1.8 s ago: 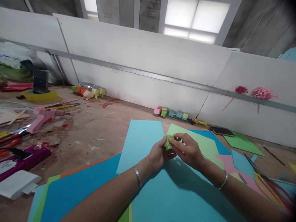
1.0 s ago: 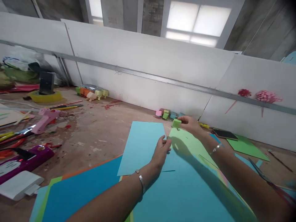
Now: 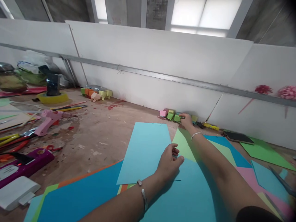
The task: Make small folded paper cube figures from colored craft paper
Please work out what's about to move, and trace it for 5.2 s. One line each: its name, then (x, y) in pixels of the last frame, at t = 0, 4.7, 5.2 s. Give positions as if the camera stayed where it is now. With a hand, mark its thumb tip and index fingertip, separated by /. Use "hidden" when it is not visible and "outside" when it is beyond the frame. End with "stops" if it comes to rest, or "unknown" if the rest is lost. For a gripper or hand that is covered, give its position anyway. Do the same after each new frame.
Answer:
light blue paper sheet: (148, 150) (170, 141) (200, 210)
left hand: (181, 158)/(178, 147) (169, 158)/(169, 156) outside

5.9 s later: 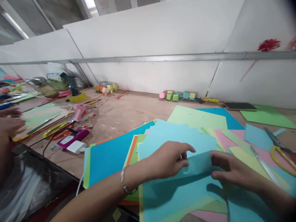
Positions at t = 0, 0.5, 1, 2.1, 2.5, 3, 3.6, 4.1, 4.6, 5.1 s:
light blue paper sheet: (187, 176) (177, 166) (176, 168) (186, 172) (187, 172) (188, 175) (188, 176) (186, 174) (184, 167) (184, 166)
left hand: (188, 165)/(196, 154) (176, 142)/(171, 133) (172, 135)/(172, 132) (183, 155)/(177, 155) (179, 154)/(179, 151) (178, 158)/(179, 149) (177, 159)/(176, 153) (172, 161)/(175, 152) (171, 152)/(177, 138) (175, 150)/(183, 154)
right hand: (210, 174)/(202, 169) (211, 176)/(208, 183) (208, 171)/(209, 178) (212, 150)/(214, 157) (213, 149)/(215, 154) (212, 148)/(216, 157) (210, 152)/(214, 158) (208, 156)/(209, 154) (208, 155)/(205, 144) (208, 155)/(204, 143)

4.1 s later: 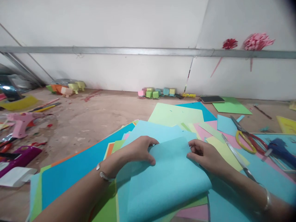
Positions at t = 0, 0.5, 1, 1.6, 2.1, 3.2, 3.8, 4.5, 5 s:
light blue paper sheet: (168, 176) (167, 167) (167, 166) (172, 168) (174, 170) (168, 162) (168, 163) (168, 166) (168, 169)
left hand: (154, 164)/(157, 154) (154, 154)/(159, 138) (157, 152)/(166, 154) (165, 170)/(169, 156) (173, 170)/(176, 163) (185, 185)/(192, 187) (195, 194)/(206, 186) (193, 217)/(194, 190) outside/(181, 191)
right hand: (188, 153)/(189, 150) (188, 150)/(186, 140) (188, 150)/(184, 139) (188, 151)/(184, 135) (187, 151)/(185, 138) (187, 151)/(187, 152) (187, 151)/(187, 152) (186, 162)/(182, 165) (183, 163)/(178, 161)

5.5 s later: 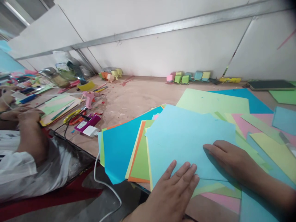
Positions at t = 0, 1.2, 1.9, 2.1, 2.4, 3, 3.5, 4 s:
light blue paper sheet: (197, 155) (198, 155) (193, 157) (191, 158) (196, 155) (197, 151) (201, 124) (200, 123)
left hand: outside/(199, 177) (205, 221)/(201, 180) (173, 211)/(174, 180) (179, 212)/(178, 176) (176, 195)/(180, 176) (171, 186)/(177, 170) (169, 190)/(175, 163) (133, 156)/(134, 150)

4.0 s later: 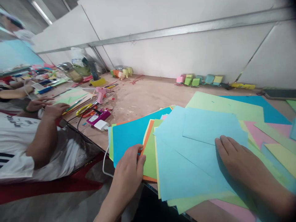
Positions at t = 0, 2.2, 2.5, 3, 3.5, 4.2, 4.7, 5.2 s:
light blue paper sheet: (210, 127) hidden (222, 121) stops
orange paper sheet: (146, 148) (191, 137) (189, 156) (176, 149) (182, 154) (207, 160) (215, 160) (216, 159)
left hand: (142, 154)/(142, 148) (142, 124)/(141, 122) (145, 122)/(142, 118) (167, 109)/(171, 107) (163, 111)/(167, 111) (193, 125)/(196, 126) (199, 130)/(200, 131) (198, 128)/(195, 132)
right hand: (230, 151)/(217, 141) (227, 150)/(223, 142) (239, 140)/(236, 123) (241, 151)/(224, 150) (210, 191)/(202, 186) (249, 150)/(243, 155) (246, 140)/(247, 146) (247, 140)/(238, 143)

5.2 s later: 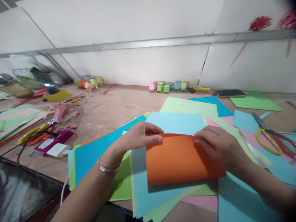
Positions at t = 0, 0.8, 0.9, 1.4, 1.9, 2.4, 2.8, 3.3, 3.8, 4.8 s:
orange paper sheet: (181, 159) (182, 159) (181, 159) (183, 156) (183, 153) (181, 153) (180, 153) (183, 154) stops
left hand: (163, 134)/(163, 136) (160, 138)/(162, 138) (159, 137)/(161, 138) (154, 134)/(156, 132) (151, 133)/(155, 130) (150, 133)/(155, 130) (151, 133)/(155, 130) (150, 135)/(156, 134) (148, 135)/(156, 135) (149, 135)/(156, 131)
right hand: (200, 136)/(196, 140) (199, 133)/(197, 138) (198, 133)/(198, 138) (198, 132)/(202, 139) (198, 131)/(201, 137) (199, 129)/(202, 135) (200, 129)/(202, 136) (199, 132)/(204, 137) stops

